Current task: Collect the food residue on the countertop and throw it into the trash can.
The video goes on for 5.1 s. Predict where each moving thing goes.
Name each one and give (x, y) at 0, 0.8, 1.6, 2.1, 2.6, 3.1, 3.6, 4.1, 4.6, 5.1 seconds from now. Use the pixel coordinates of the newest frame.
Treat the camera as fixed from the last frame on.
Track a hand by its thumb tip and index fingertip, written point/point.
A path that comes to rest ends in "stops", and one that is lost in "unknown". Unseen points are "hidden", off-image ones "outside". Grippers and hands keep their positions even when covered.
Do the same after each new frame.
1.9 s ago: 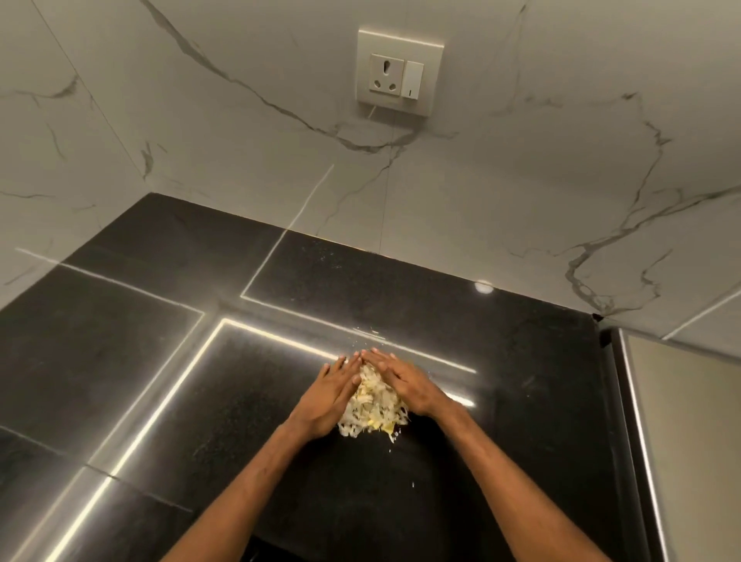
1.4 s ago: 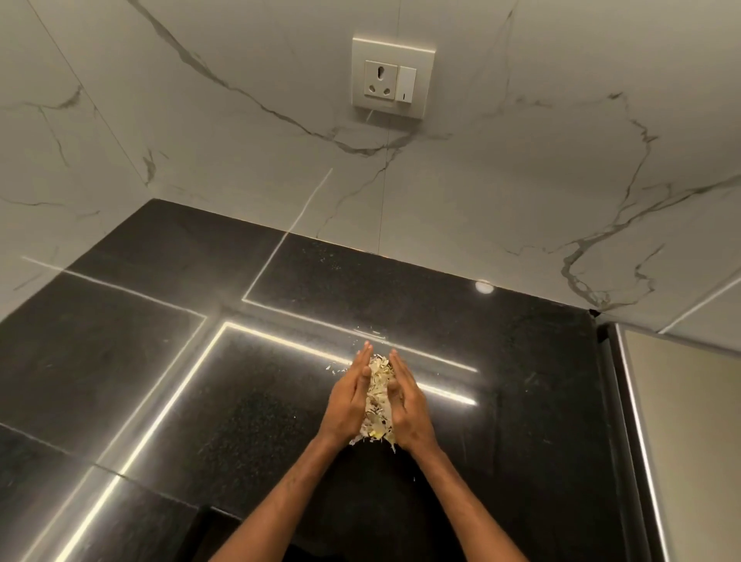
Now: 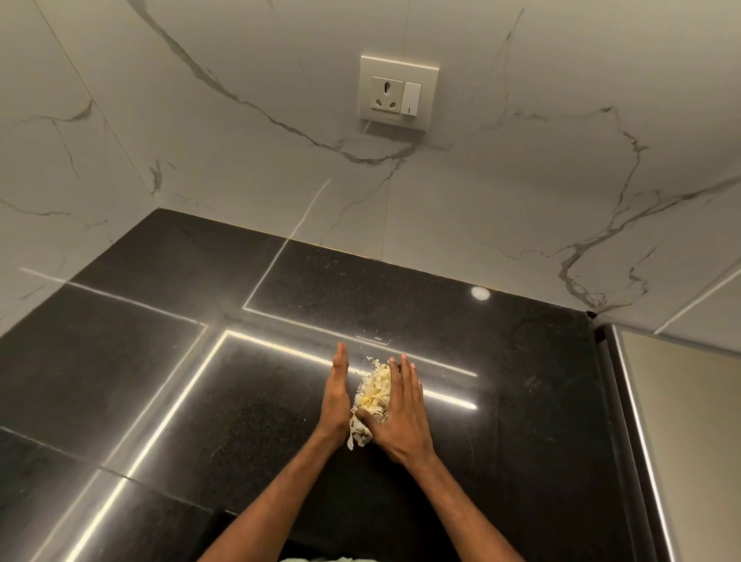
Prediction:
large clump of white and yellow food scraps: (372, 396) (353, 402) (371, 361) (349, 369) (335, 369) (330, 368) (285, 381) (262, 385) (252, 384) (263, 382)
small clump of white and yellow food scraps: hidden hidden (354, 424) (354, 424) (354, 424) (354, 424) (354, 424) (351, 413) (296, 415) (329, 407)
left hand: (342, 355)/(344, 344) (328, 369)/(349, 365) (302, 363)/(347, 354) (340, 354)/(367, 341) (347, 350)/(364, 346) (335, 346)/(353, 341) (283, 358)/(299, 347) (260, 363)/(273, 351) (248, 363)/(261, 350) (258, 363)/(270, 348)
right hand: (355, 409)/(394, 359) (351, 417)/(345, 385) (363, 348)/(355, 365) (342, 362)/(332, 361) (353, 341)/(339, 336) (345, 338)/(336, 320) (379, 388)/(398, 359) (379, 384)/(377, 360) (273, 432)/(285, 378) (323, 437)/(319, 405)

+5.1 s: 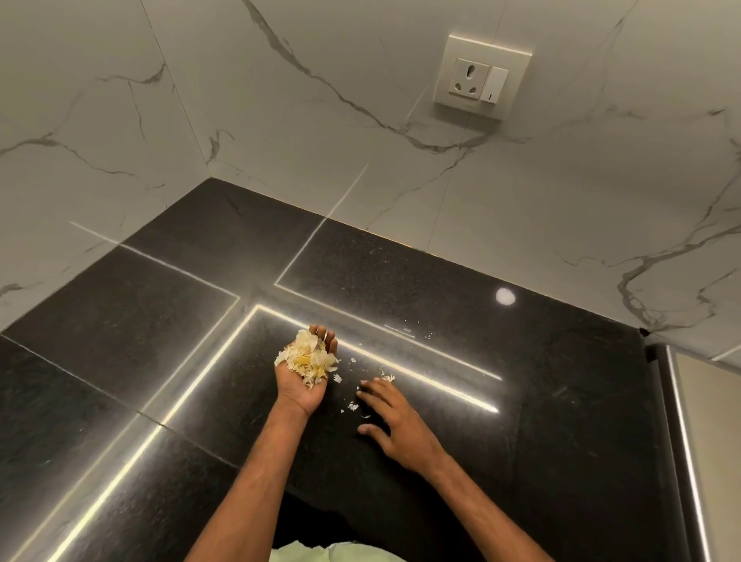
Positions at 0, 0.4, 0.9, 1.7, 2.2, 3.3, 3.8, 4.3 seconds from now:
large clump of white and yellow food scraps: (308, 358) (314, 366) (325, 367) (329, 363) (280, 359) (252, 378) (268, 377) (289, 386)
small clump of white and yellow food scraps: (373, 392) (383, 401) (407, 425) (407, 425) (359, 397) (346, 400) stops
left hand: (304, 339)/(318, 326) (310, 346)/(324, 333) (322, 346)/(338, 337) (317, 346)/(336, 333) (270, 343)/(281, 326) (240, 363)/(253, 342) (257, 366)/(269, 341) (273, 367)/(286, 347)
right hand: (362, 419)/(359, 388) (391, 427)/(375, 400) (389, 358)/(381, 348) (359, 350)/(351, 330) (350, 390)/(383, 355) (364, 337)/(359, 320) (427, 318)/(434, 302) (385, 342)/(349, 335)

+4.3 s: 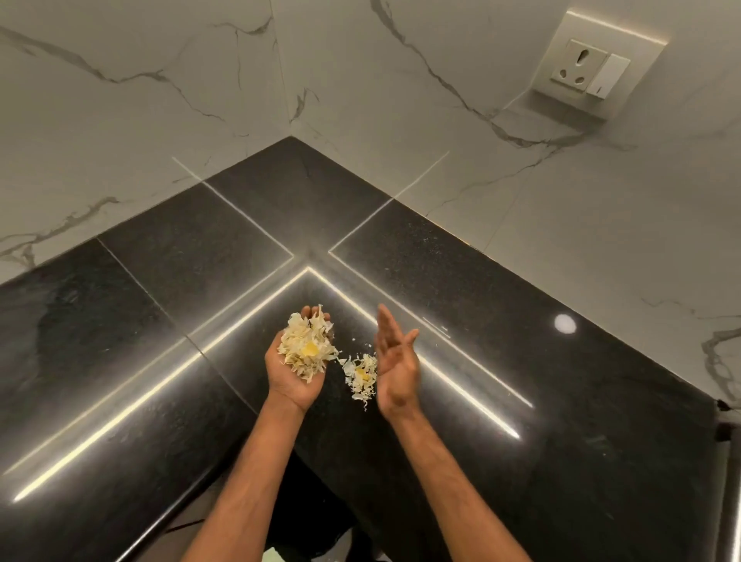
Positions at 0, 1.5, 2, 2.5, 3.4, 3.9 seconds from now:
large clump of white and yellow food scraps: (308, 345) outside hidden hidden hidden hidden
left hand: (298, 324)/(314, 309) (265, 547)/(293, 530) unknown
right hand: (412, 330)/(378, 314) (303, 547)/(280, 535) unknown

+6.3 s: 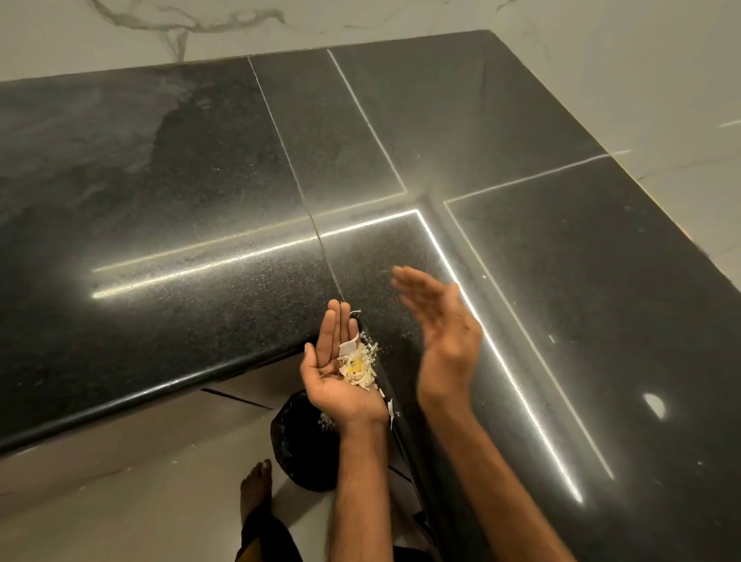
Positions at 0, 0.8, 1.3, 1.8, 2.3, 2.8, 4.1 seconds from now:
left hand: (310, 348)/(335, 312) (315, 359)/(338, 327) (325, 364)/(333, 345) (325, 363)/(336, 345) (318, 353)/(332, 321) (319, 361)/(343, 339) (321, 358)/(338, 337)
right hand: (445, 289)/(400, 275) (368, 307)/(345, 289) (385, 361)/(358, 340) (396, 366)/(381, 321) (342, 361)/(331, 317) (617, 332)/(631, 314) (453, 333)/(431, 307)

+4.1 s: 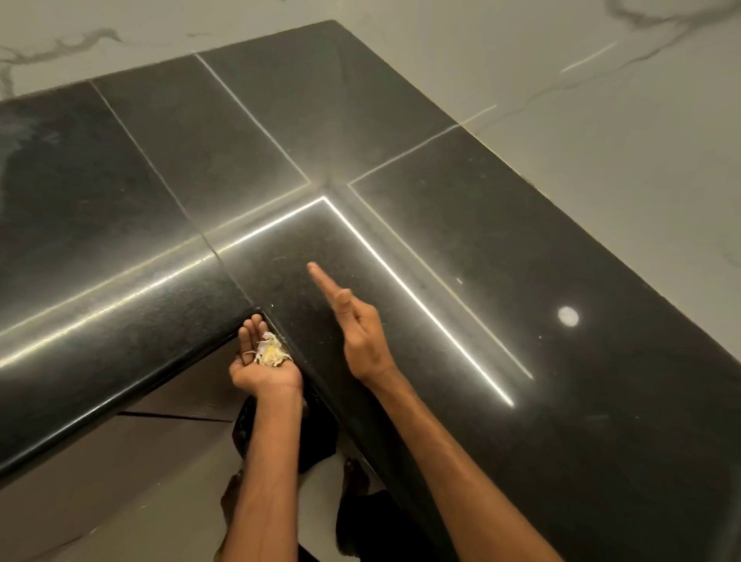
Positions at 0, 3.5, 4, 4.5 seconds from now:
small clump of white and yellow food scraps: (271, 351) hidden (287, 418) hidden

